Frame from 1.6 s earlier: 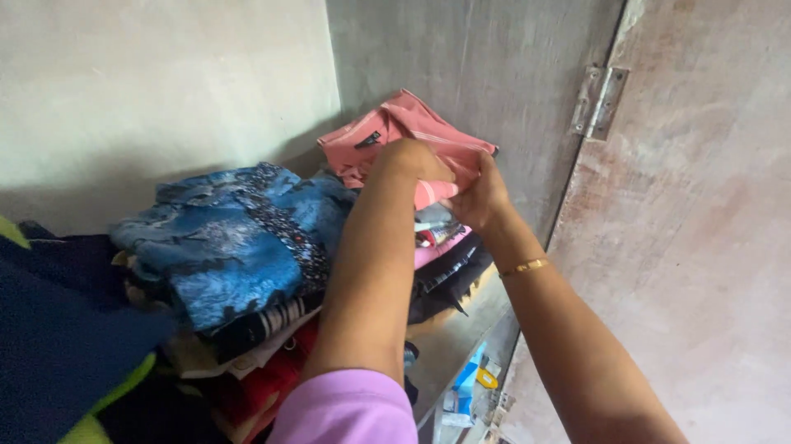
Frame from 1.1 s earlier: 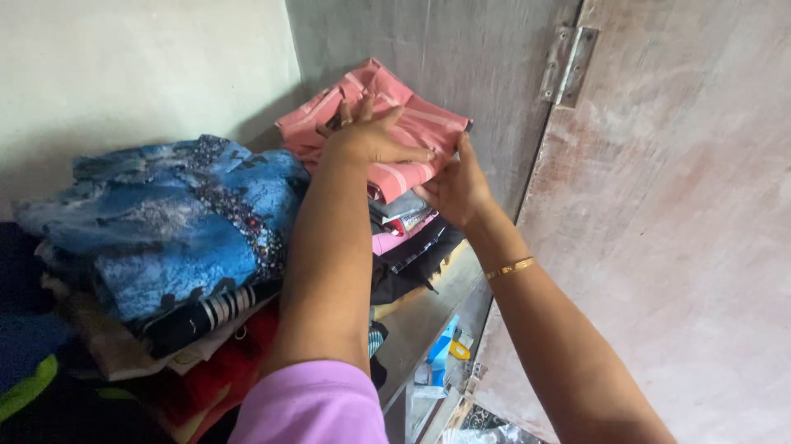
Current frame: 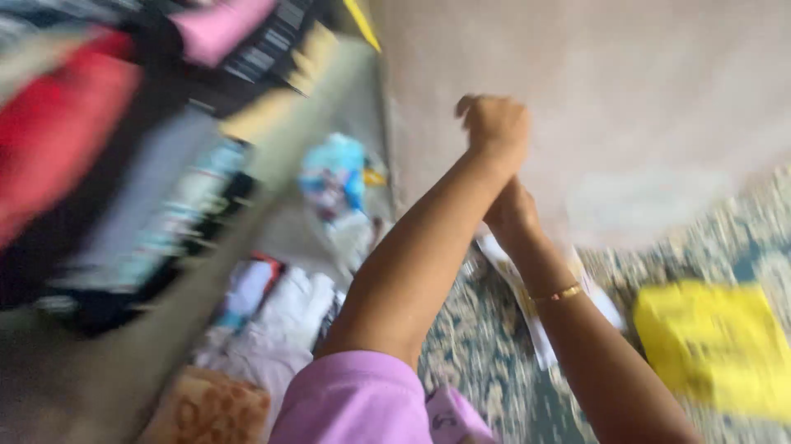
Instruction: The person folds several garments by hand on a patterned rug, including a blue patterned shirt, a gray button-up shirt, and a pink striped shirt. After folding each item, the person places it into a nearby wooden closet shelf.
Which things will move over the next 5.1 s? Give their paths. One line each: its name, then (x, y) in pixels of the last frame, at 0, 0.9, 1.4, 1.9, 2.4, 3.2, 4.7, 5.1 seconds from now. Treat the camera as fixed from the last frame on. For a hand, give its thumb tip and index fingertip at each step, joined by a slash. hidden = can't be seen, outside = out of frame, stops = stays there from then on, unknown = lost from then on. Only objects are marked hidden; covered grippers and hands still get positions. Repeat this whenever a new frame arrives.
dark navy underwear: hidden outside outside outside outside outside (634, 421) outside
left hand: (499, 133)/(491, 131) outside outside outside outside (635, 407)/(659, 428) (588, 342)/(579, 345) (510, 393)/(585, 387)
right hand: (511, 167)/(482, 165) outside outside outside outside outside (672, 430)/(680, 388) outside/(597, 401)

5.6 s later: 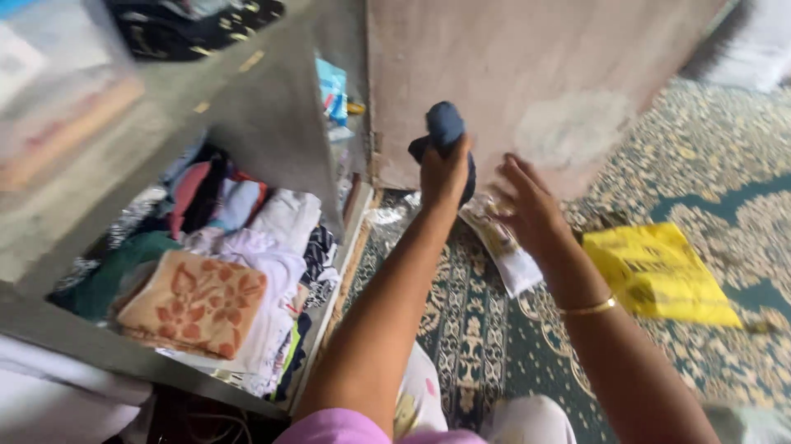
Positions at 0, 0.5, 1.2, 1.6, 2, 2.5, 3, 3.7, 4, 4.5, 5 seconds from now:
dark navy underwear: (442, 142) outside outside outside outside stops
left hand: (466, 131)/(454, 133) outside outside outside outside outside outside outside outside outside outside
right hand: (515, 160)/(506, 152) outside outside outside outside outside outside outside outside outside outside

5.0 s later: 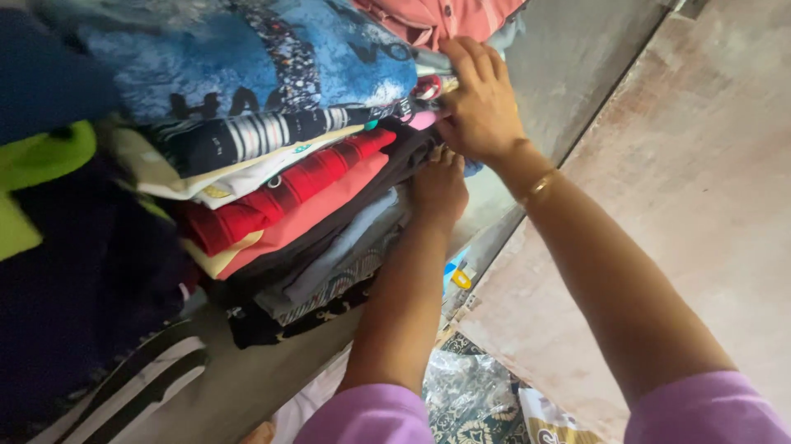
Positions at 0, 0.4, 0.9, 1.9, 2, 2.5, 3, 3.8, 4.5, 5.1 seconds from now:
black belt with silver buckle: hidden hidden hidden outside outside outside outside outside (634, 260) outside
left hand: (457, 175)/(457, 157) (494, 183)/(491, 165) outside outside outside outside outside outside (669, 185)/(615, 173) (493, 88)/(443, 11)
right hand: (442, 124)/(451, 103) (503, 176)/(501, 153) outside outside outside outside outside outside (636, 267)/(618, 236) outside

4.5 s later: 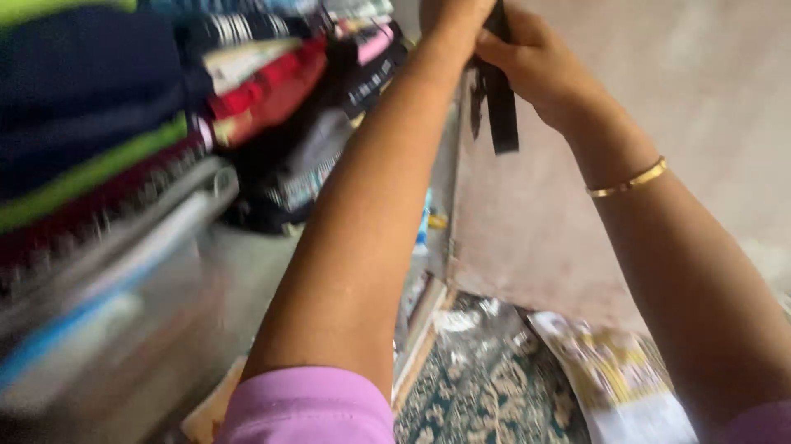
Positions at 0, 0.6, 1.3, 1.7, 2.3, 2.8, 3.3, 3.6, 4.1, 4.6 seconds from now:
black belt with silver buckle: (497, 74) outside hidden hidden hidden hidden hidden hidden hidden hidden
left hand: (497, 23)/(473, 41) (381, 28)/outside (407, 3)/outside (550, 220)/(558, 203) (558, 400)/(558, 395) outside outside outside outside outside
right hand: (475, 39)/(464, 35) outside (164, 51)/(109, 12) (476, 42)/(454, 58) (627, 367)/(610, 372) outside outside outside outside outside

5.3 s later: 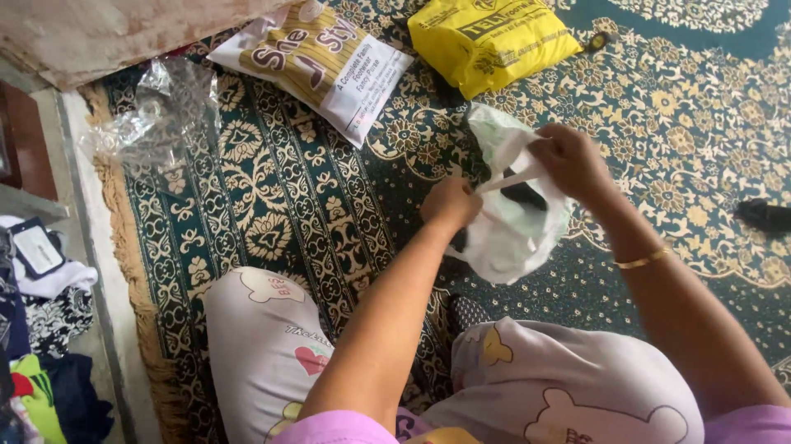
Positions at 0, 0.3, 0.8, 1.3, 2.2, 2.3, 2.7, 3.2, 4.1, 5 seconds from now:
green and white cloth shopping bag: (513, 197) (515, 203) (484, 213) (494, 174) (504, 179) (511, 174) (474, 214) (478, 209) (485, 197) (472, 226)
left hand: (485, 199)/(468, 186) (469, 203)/(471, 198) (449, 243)/(459, 254) (490, 120)/(496, 123) (439, 132)/(438, 141) (434, 126)/(433, 134) (393, 204)/(387, 217) (402, 205)/(399, 208) (412, 151)/(406, 159) (455, 212)/(444, 171)
right hand: (535, 147)/(534, 141) (549, 145)/(543, 136) (468, 243)/(464, 240) (528, 240)/(553, 196) (576, 199)/(569, 196) (590, 184)/(580, 178) (546, 234)/(549, 239) (556, 199)/(554, 206) (565, 163)/(566, 172) (496, 215)/(495, 183)

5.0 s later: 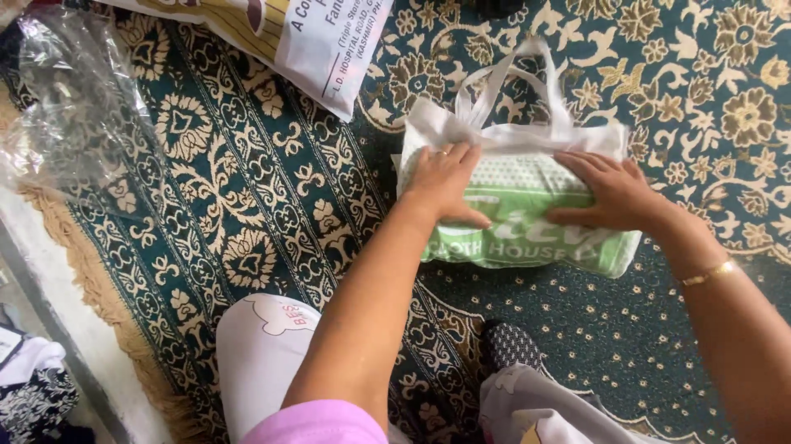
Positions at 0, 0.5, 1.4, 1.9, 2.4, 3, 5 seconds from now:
green and white cloth shopping bag: (517, 197) (516, 230) hidden hidden hidden hidden hidden
left hand: (490, 214)/(476, 144) (438, 238)/(447, 213) unknown
right hand: (552, 213)/(555, 155) (556, 251)/(562, 198) unknown

